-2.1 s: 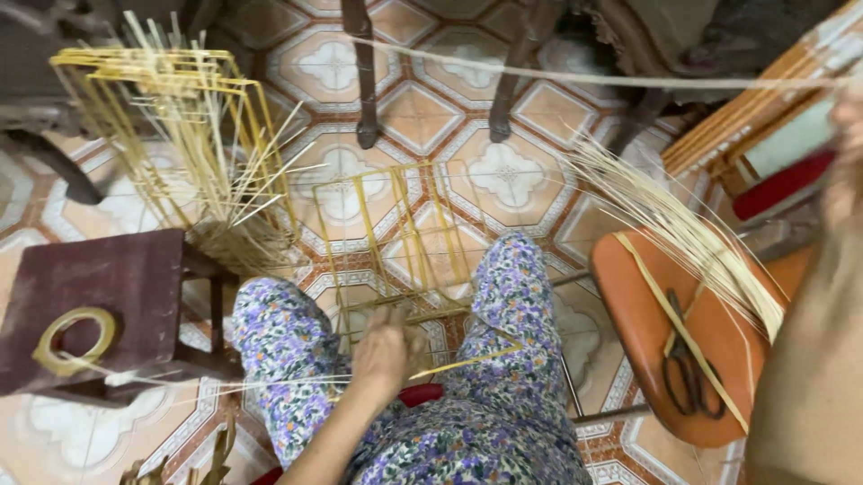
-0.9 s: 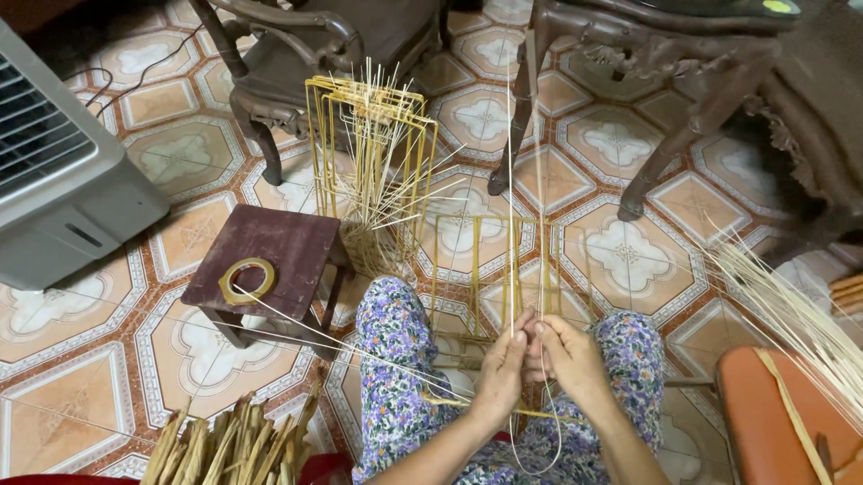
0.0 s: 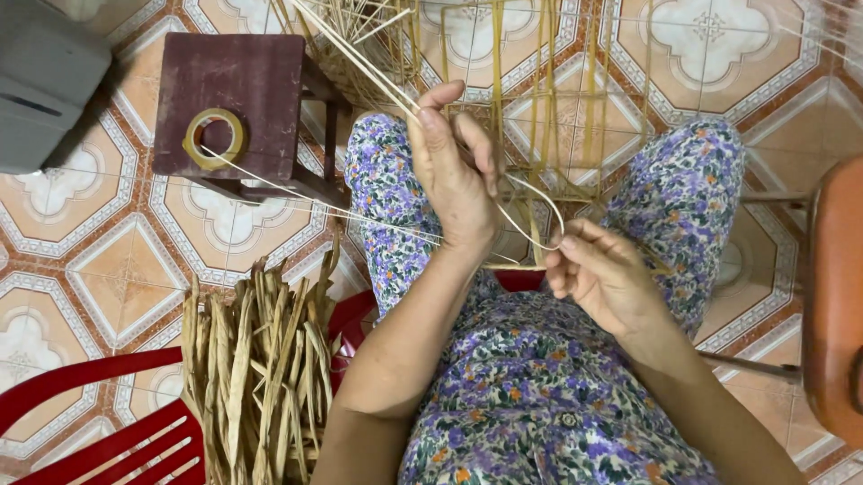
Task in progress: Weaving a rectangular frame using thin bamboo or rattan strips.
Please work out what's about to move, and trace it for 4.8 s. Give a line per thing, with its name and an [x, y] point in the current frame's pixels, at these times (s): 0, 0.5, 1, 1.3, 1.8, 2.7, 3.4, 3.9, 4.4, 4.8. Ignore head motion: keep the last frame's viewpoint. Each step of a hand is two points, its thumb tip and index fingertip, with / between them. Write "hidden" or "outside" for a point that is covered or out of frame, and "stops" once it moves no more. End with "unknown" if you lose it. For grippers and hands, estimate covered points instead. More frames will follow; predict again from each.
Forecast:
yellow rectangular wire frame: [553, 141] [541, 151] [558, 154] stops
long thin pale rattan strand: [506, 209] [598, 219] [695, 229] [756, 236] [718, 253] [720, 235] [698, 234] [726, 237] [697, 234] [701, 236]
flat tan dried fiber strip: [535, 236] [532, 239] [597, 170] [590, 270] [606, 195] [546, 187] [548, 279] [602, 243] [601, 220] [563, 266]
left hand: [428, 110]/[465, 87] [532, 203]/[525, 199] [553, 254]/[548, 254] [557, 260]/[560, 247] [558, 240]/[546, 230] [538, 272]/[541, 256] [533, 271]/[534, 270] [565, 257]/[563, 256] [557, 255]/[557, 251] [555, 262]/[566, 254]

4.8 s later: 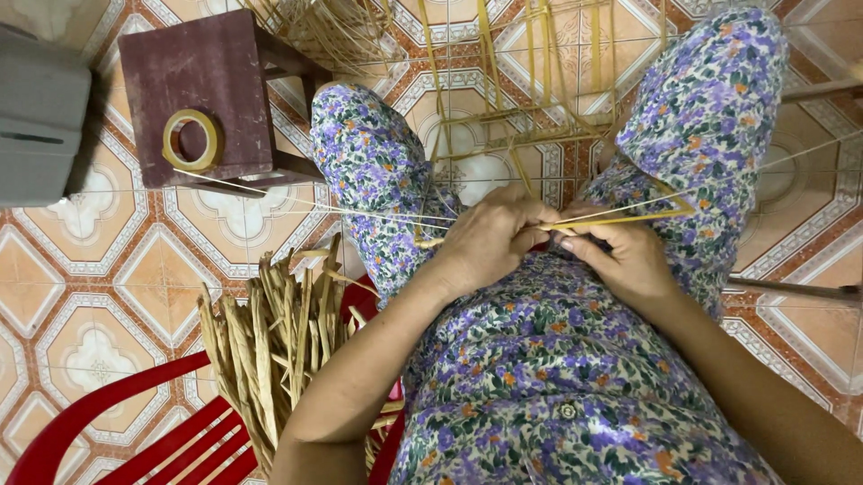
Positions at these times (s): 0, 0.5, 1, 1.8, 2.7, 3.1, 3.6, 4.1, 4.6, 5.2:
yellow rectangular wire frame: [537, 110] [529, 109] [528, 107] [536, 106] [534, 104] [541, 105] [540, 100] [534, 100] [559, 87] [541, 87]
long thin pale rattan strand: [708, 185] [736, 169] [729, 165] [748, 159] [732, 161] [751, 157] [742, 156] [737, 148] [768, 160] [809, 135]
flat tan dried fiber strip: [564, 232] [578, 205] [621, 245] [569, 172] [578, 215] [589, 129] [574, 205] [591, 126] [571, 204] [571, 213]
left hand: [545, 237]/[555, 226] [552, 214]/[561, 195] [549, 194]/[544, 205] [560, 197]/[562, 191] [548, 215]/[565, 197] [575, 185]/[569, 182] [559, 190]/[565, 185] [575, 180]/[564, 173] [580, 186]/[566, 175] [634, 174]/[629, 166]
right hand: [568, 244]/[564, 225] [597, 213]/[573, 228] [628, 220]/[608, 195] [570, 151]/[579, 159] [596, 228]/[581, 233] [655, 184]/[631, 186] [582, 222]/[573, 214] [639, 183]/[609, 187] [581, 210]/[577, 196] [575, 230]/[574, 239]

